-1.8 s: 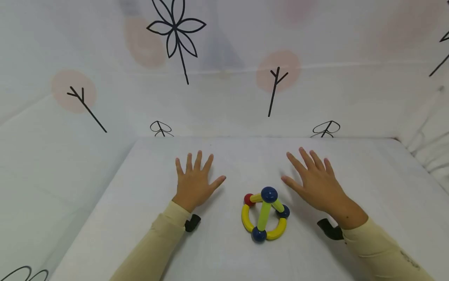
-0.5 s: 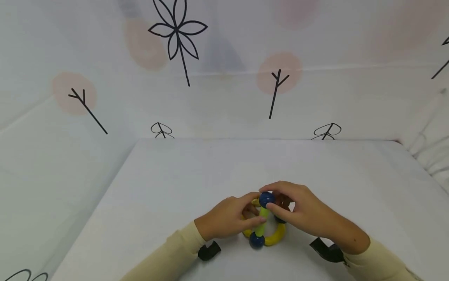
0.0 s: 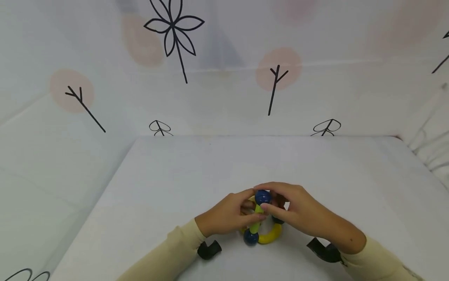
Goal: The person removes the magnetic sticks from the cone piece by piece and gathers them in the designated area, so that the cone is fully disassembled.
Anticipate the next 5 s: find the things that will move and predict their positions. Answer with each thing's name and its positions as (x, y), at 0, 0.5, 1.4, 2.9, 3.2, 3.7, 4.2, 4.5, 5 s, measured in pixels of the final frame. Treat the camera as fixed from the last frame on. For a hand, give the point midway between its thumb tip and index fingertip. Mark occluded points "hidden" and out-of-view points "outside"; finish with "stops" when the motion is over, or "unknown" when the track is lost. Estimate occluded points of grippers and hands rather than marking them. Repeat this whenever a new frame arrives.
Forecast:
blue magnetic ball: (262, 197) (262, 196) (267, 189) (290, 180) stops
blue magnetic ball: (251, 237) (250, 236) (249, 235) (249, 235) (249, 235) (249, 235) (249, 235) (249, 231) (245, 208)
lime green straight magnetic stick: (257, 219) (255, 218) (254, 216) (254, 216) (255, 216) (254, 215) (256, 214) (254, 211) (241, 195)
lime green straight magnetic stick: hidden hidden (270, 207) (270, 207) (270, 207) (270, 207) (270, 204) (280, 203) (289, 203)
yellow straight magnetic stick: hidden hidden (256, 198) (256, 198) (256, 198) (256, 198) (256, 198) (259, 196) (265, 186)
yellow curved magnetic stick: (271, 236) (270, 234) (269, 234) (269, 234) (269, 234) (269, 234) (269, 234) (269, 233) (261, 220)
yellow curved magnetic stick: (243, 228) (241, 227) hidden (240, 223) (240, 223) (240, 223) (240, 223) (241, 212) (251, 190)
left hand: (273, 208) (272, 209) (272, 206) (275, 206) (275, 207) (272, 205) (271, 209) (270, 205) (253, 197)
right hand: (264, 200) (263, 198) (270, 190) (294, 181) (294, 179) (281, 192) (276, 214) (283, 212) (292, 209)

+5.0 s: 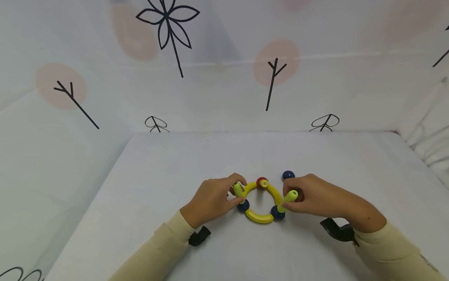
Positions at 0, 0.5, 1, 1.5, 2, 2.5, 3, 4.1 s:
blue magnetic ball: (278, 212) (277, 213) (275, 212) (269, 208) (270, 210) (270, 210) (270, 214) (270, 213)
lime green straight magnetic stick: (239, 193) (228, 196) (225, 201) (222, 200) (223, 205) stops
lime green straight magnetic stick: (288, 201) (294, 208) (291, 212) (285, 212) (294, 219) stops
yellow curved magnetic stick: (259, 218) (258, 217) (256, 216) (252, 211) (252, 211) (252, 211) (252, 216) (252, 217)
left hand: (252, 194) (240, 200) (238, 205) (234, 204) (246, 187) (264, 180) (264, 186) (263, 187)
right hand: (290, 206) (299, 213) (293, 218) (286, 219) (270, 185) (265, 183) (269, 178) (270, 176)

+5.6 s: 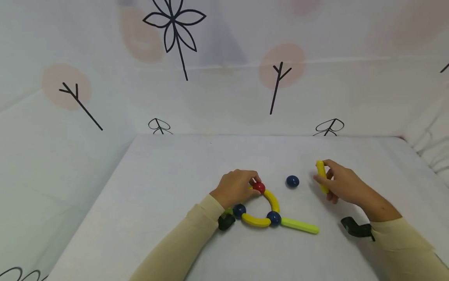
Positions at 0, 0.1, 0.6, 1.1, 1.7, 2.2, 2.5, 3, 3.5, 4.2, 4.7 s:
left hand: (267, 191) (267, 191) (266, 191) (266, 191) (270, 184) (284, 212) (284, 219) (286, 224) stops
right hand: (323, 173) (323, 176) (322, 182) (321, 179) (307, 183) (299, 218) (299, 226) (299, 231) stops

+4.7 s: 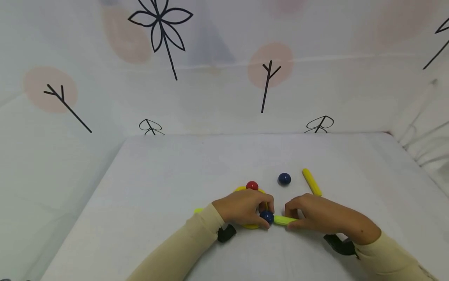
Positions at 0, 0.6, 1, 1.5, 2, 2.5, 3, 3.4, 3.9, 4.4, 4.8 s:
blue magnetic ball: (267, 218) (267, 217) (267, 218) (267, 218) (266, 218) (258, 232) (234, 240) (219, 231) stops
red magnetic ball: (252, 187) (252, 187) (252, 187) (252, 187) (253, 187) (259, 198) (262, 218) (255, 230) stops
lime green straight magnetic stick: (199, 211) (199, 211) (199, 211) (199, 211) (199, 210) (211, 200) (228, 184) (238, 182) (239, 186) (240, 189) (243, 189)
lime green straight magnetic stick: (288, 222) (300, 192) (318, 177) (320, 180) stops
yellow curved magnetic stick: (250, 226) (250, 226) (250, 226) (250, 226) (251, 228) (236, 217) (225, 209) (219, 216) stops
yellow curved magnetic stick: (240, 189) (240, 189) (240, 189) (240, 189) (241, 189) (242, 196) (250, 204) (251, 211) stops
yellow curved magnetic stick: (262, 192) (262, 192) (262, 192) (262, 192) (264, 193) (269, 213) (255, 237) (238, 242) stops
left hand: (278, 223) (277, 223) (277, 223) (278, 223) (277, 224) (272, 239) (241, 247) (240, 226) (241, 204) stops
right hand: (293, 229) (301, 193) (323, 177) (327, 180) (328, 173) (290, 186) (259, 198) (246, 189) (246, 189) (246, 192) (247, 193)

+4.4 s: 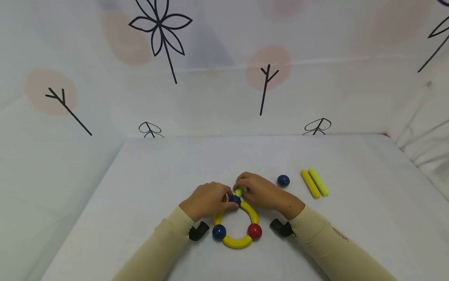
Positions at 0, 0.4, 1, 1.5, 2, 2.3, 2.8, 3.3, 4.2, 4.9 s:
blue magnetic ball: (234, 201) (235, 202) (234, 202) (234, 202) (234, 203) (234, 202) (234, 202) (234, 202) (234, 202) (244, 207)
blue magnetic ball: (219, 233) (219, 233) (219, 233) (219, 233) (219, 233) (219, 233) (219, 233) (219, 233) (219, 233) (231, 240)
red magnetic ball: (255, 231) (255, 231) (255, 231) (255, 231) (255, 231) (255, 231) (255, 231) (255, 231) (255, 231) (267, 238)
lime green straight magnetic stick: (239, 190) (242, 191) (242, 190) (246, 175) (282, 160) (312, 156) (326, 164) (325, 179) stops
yellow curved magnetic stick: (219, 217) (219, 217) (219, 217) (219, 217) (219, 217) (219, 217) (219, 217) (219, 217) (219, 217) (229, 225)
yellow curved magnetic stick: (250, 212) (250, 212) (250, 212) (250, 212) (250, 212) (250, 212) (250, 212) (250, 212) (250, 212) (262, 217)
yellow curved magnetic stick: (237, 244) (237, 244) (237, 244) (237, 244) (237, 244) (237, 244) (237, 244) (237, 244) (237, 244) (250, 251)
left hand: (241, 205) (241, 207) (240, 207) (240, 207) (240, 206) (241, 207) (241, 206) (241, 206) (241, 205) (252, 209)
right hand: (245, 193) (246, 195) (246, 194) (248, 180) (283, 162) (318, 152) (332, 159) (330, 174) (327, 171) (273, 216)

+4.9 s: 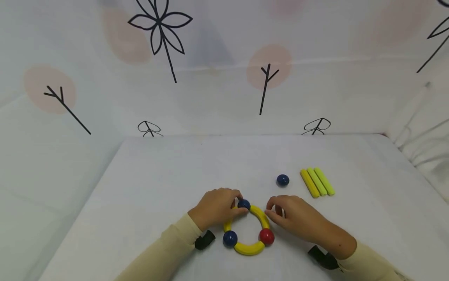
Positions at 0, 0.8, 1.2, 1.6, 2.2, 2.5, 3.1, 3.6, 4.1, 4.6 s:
blue magnetic ball: (243, 206) (251, 211) (251, 211) (248, 206) (241, 197) (244, 198) (248, 198) (249, 198) (250, 196) (271, 167)
blue magnetic ball: (230, 239) (234, 243) (236, 244) (236, 240) (234, 230) (236, 230) (237, 230) (236, 228) (228, 225) (227, 224)
red magnetic ball: (266, 237) (273, 247) (273, 244) (273, 242) (271, 241) (271, 251) (271, 254) (269, 253) (256, 253) (256, 253)
yellow curved magnetic stick: (228, 225) (234, 227) (235, 227) (233, 224) (229, 214) (232, 213) (235, 213) (235, 211) (233, 207) (233, 206)
yellow curved magnetic stick: (261, 216) (268, 223) (268, 223) (270, 220) (272, 218) (279, 231) (280, 235) (279, 235) (270, 236) (269, 236)
yellow curved magnetic stick: (249, 250) (254, 257) (256, 256) (255, 253) (251, 247) (248, 250) (249, 251) (247, 250) (236, 247) (235, 247)
left hand: (251, 208) (260, 214) (259, 214) (256, 209) (248, 199) (251, 199) (248, 203) stops
right hand: (272, 215) (272, 226) (272, 225) (274, 223) (272, 218) (274, 222) (254, 199) (254, 200) (255, 198) (276, 168)

